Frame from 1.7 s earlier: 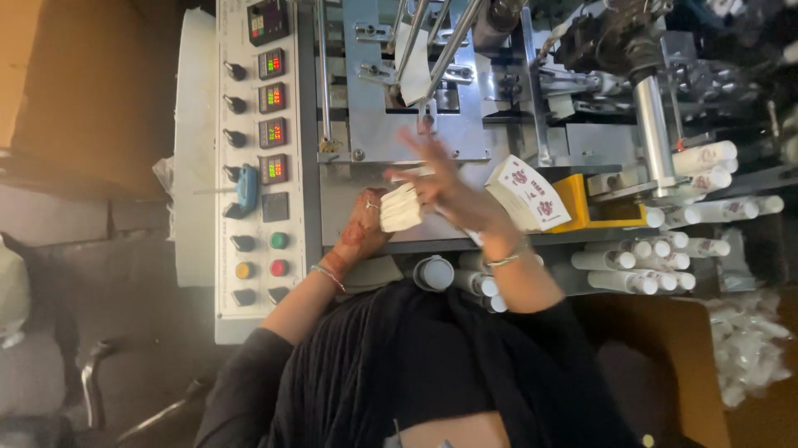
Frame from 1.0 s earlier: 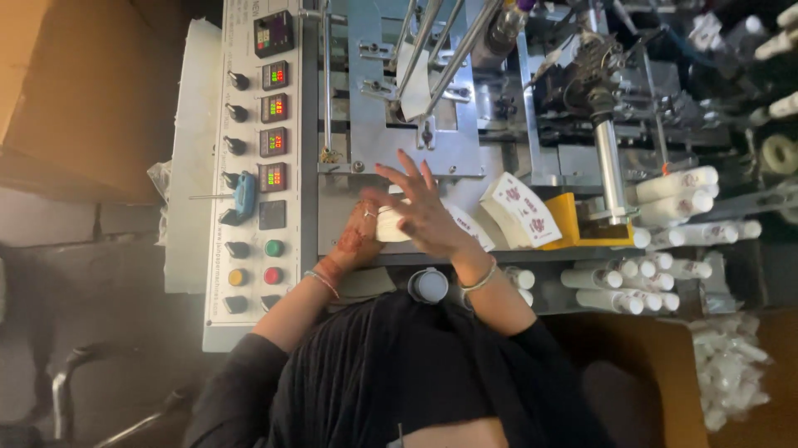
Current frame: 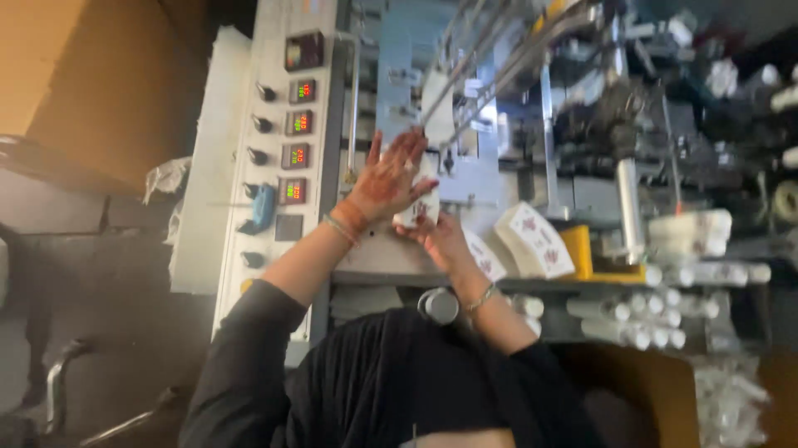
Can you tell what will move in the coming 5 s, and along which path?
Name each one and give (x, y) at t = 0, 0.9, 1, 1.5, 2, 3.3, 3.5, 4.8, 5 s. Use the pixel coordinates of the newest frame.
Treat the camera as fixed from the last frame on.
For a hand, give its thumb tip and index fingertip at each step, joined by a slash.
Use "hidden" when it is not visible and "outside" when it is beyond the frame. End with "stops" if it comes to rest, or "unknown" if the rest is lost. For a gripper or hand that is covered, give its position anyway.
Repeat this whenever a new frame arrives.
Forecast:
thick stack of paper cup blanks: (420, 199) (502, 50) (515, 27) (446, 105) (448, 123) stops
stack of printed paper cup blanks: (484, 256) (484, 256) (484, 256) (484, 256) (466, 247) (442, 286) (427, 289) (431, 253) (431, 253)
thin bunch of printed cup blanks: hidden hidden hidden hidden hidden hidden hidden (447, 291) (430, 302)
left hand: (431, 189)/(420, 142) (384, 217)/(373, 221) (381, 221)/(378, 220) (387, 229)/(383, 229) (404, 248)/(392, 255) (422, 297)/(422, 276) (407, 294)/(403, 280) (424, 304)/(423, 298) (430, 318)/(418, 312)
right hand: (423, 224)/(409, 213) (549, 5)/(554, 15) (537, 20)/(542, 19) (443, 152)/(447, 143) (450, 260)/(462, 244) (414, 268)/(434, 272) (407, 269)/(422, 276) (454, 310)/(461, 289) (447, 309)/(446, 299)

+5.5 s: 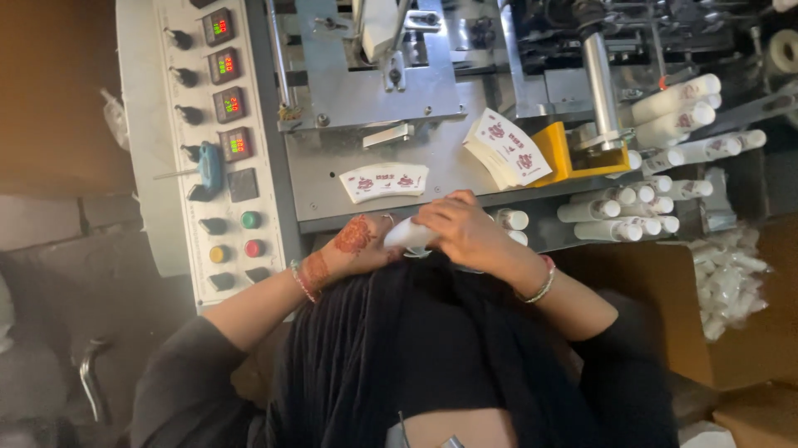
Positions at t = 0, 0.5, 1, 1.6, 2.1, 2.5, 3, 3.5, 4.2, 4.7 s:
stack of printed paper cup blanks: (384, 182) (384, 182) (393, 194) (400, 190) (400, 190) (400, 190) (400, 190) (398, 188) stops
thin bunch of printed cup blanks: (410, 233) (399, 176) hidden hidden hidden hidden hidden hidden hidden hidden
thin bunch of printed cup blanks: hidden hidden (501, 143) (416, 226) (402, 243) (397, 235) (393, 185) hidden hidden hidden
thin bunch of printed cup blanks: hidden hidden hidden hidden hidden hidden hidden (499, 145) (424, 237) (404, 241)
left hand: (402, 253)/(402, 232) (390, 195)/(382, 198) (382, 217)/(369, 184) (414, 238)/(418, 234) (412, 272)/(403, 254) (405, 252)/(403, 230) (387, 191)/(387, 185) (388, 209)/(371, 173) (409, 252)/(414, 244) (409, 263)/(405, 244)
right hand: (431, 247)/(416, 227) (419, 180)/(406, 156) (500, 168)/(513, 145) (438, 245)/(444, 231) (428, 247)/(425, 239) (393, 218)/(418, 219) (408, 183)/(406, 162) (491, 167)/(501, 150) (436, 255)/(440, 229) (425, 243)/(419, 233)

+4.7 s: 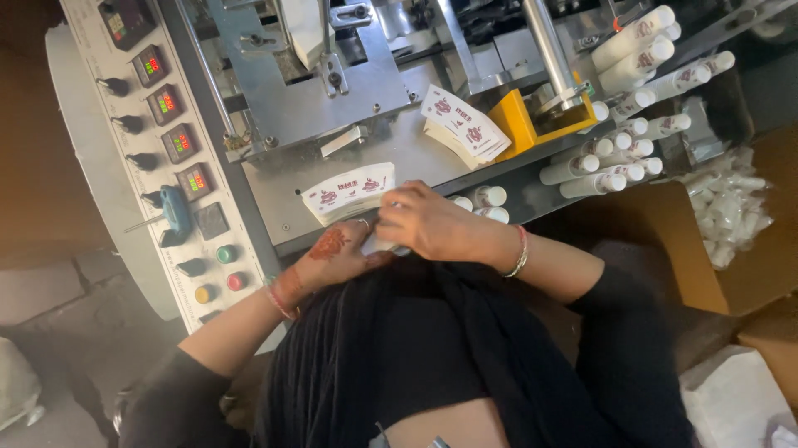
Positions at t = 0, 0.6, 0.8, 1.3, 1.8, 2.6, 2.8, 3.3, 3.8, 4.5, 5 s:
thin bunch of printed cup blanks: (379, 244) (360, 212) (350, 182) hidden hidden hidden hidden hidden hidden hidden hidden
thin bunch of printed cup blanks: hidden hidden hidden (448, 113) (462, 116) (385, 248) (377, 232) (372, 233) (355, 183) hidden hidden
thin bunch of printed cup blanks: hidden hidden hidden hidden hidden hidden hidden hidden hidden (468, 108) (396, 238)
left hand: (391, 264)/(384, 245) (369, 228)/(363, 214) (351, 196)/(348, 193) (365, 217)/(332, 179) (355, 197)/(335, 171) (396, 259)/(384, 252) (397, 259)/(383, 241) (380, 242)/(370, 230) (358, 208)/(334, 180) (350, 190)/(348, 184) (387, 259)/(389, 244)
right hand: (398, 243)/(389, 236) (356, 215)/(372, 198) (369, 183)/(358, 164) (439, 143)/(452, 128) (470, 141)/(482, 132) (413, 244)/(409, 238) (400, 242)/(387, 229) (356, 216)/(382, 215) (370, 178)/(364, 163) (469, 142)/(484, 126) (413, 249)/(407, 227)

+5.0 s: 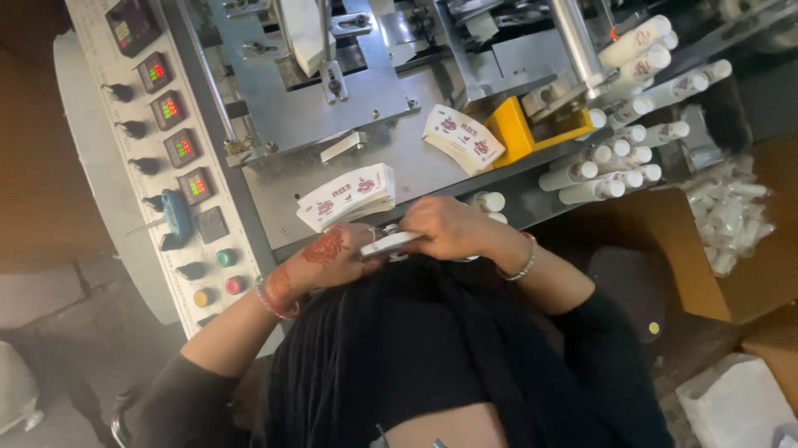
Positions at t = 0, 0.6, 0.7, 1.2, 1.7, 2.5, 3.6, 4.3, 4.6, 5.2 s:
stack of printed paper cup blanks: (347, 197) (347, 197) (347, 197) (347, 197) (362, 205) (383, 176) (359, 191) (378, 173) (368, 177) (372, 181)
thin bunch of printed cup blanks: (391, 243) (357, 235) (354, 234) (314, 193) hidden hidden hidden hidden hidden hidden
left hand: (382, 264)/(384, 249) (376, 248)/(370, 221) (370, 245)/(365, 224) (315, 208)/(317, 199) (348, 234)/(335, 189) (362, 210)/(353, 166) (378, 200)/(360, 156) (374, 197)/(347, 153) (374, 201)/(350, 157) (375, 199)/(358, 167)
right hand: (408, 254)/(402, 232) (357, 236)/(378, 214) (348, 225)/(374, 212) (329, 208)/(332, 179) (367, 239)/(367, 194) (400, 197)/(384, 150) (356, 173)/(332, 158) (384, 152)/(349, 114) (376, 168)/(352, 133) (378, 152)/(370, 154)

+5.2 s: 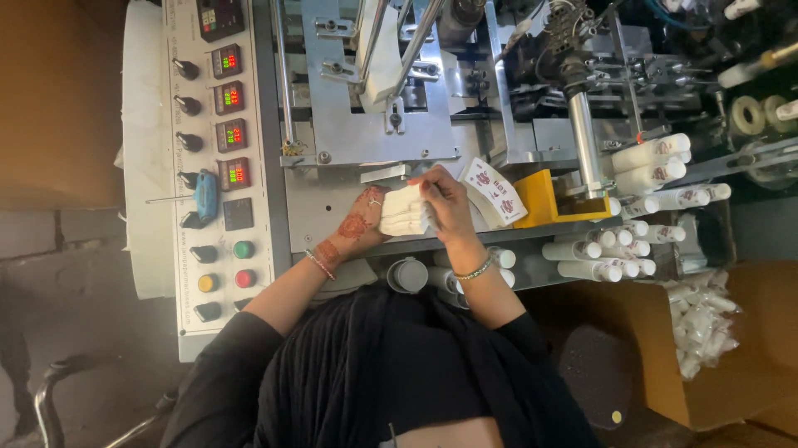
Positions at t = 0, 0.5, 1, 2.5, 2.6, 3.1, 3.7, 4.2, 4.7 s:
stack of printed paper cup blanks: (407, 210) (408, 222) (412, 184) hidden outside (402, 87) stops
single printed cup blank: hidden hidden hidden hidden hidden (417, 29) (382, 167) (412, 231) hidden
left hand: (399, 227)/(392, 193) (380, 218)/(386, 192) (384, 195)/(378, 159) (341, 165)/(339, 164) (344, 164)/(342, 165) (360, 120)/(357, 131) (410, 121)/(400, 130) (391, 229)/(398, 219) (401, 227)/(404, 229)
right hand: (421, 186)/(412, 186) (418, 202)/(420, 168) (419, 213)/(427, 168) unknown

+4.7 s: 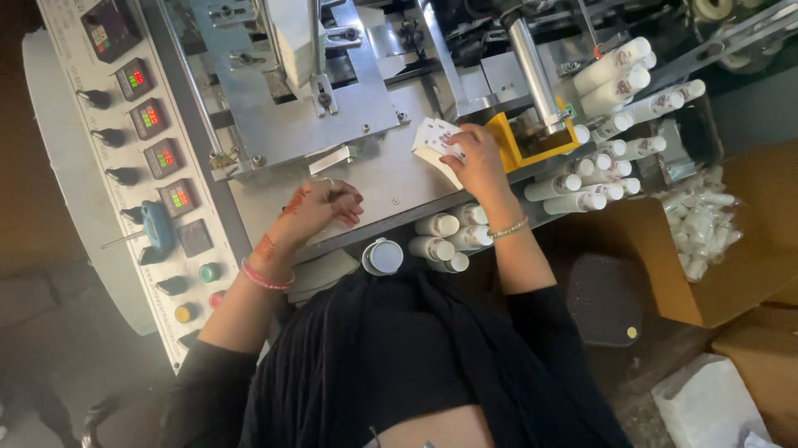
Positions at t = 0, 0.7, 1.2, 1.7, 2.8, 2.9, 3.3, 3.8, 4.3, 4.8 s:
thin bunch of printed cup blanks: (440, 137) (431, 152) (384, 203) (372, 206) (358, 230) (356, 223) (361, 204) (357, 199) (335, 202) (335, 202)
thin bunch of printed cup blanks: hidden hidden hidden hidden hidden hidden hidden (433, 160) (378, 243) (371, 240)
left hand: (353, 196)/(359, 198) (375, 210)/(378, 215) (386, 214)/(389, 207) (370, 209)/(369, 201) (365, 240)/(357, 225) (363, 235)/(355, 226) (349, 209)/(345, 199) (359, 207)/(363, 203) (381, 262)/(376, 247) (381, 255)/(376, 225)
right hand: (442, 162)/(448, 141) (435, 170)/(447, 153) (404, 221)/(400, 210) (380, 210)/(382, 198) (353, 214)/(373, 215) (352, 215)/(373, 209) (410, 186)/(410, 172) (437, 186)/(444, 170) (397, 245)/(399, 235) (372, 237)/(383, 213)

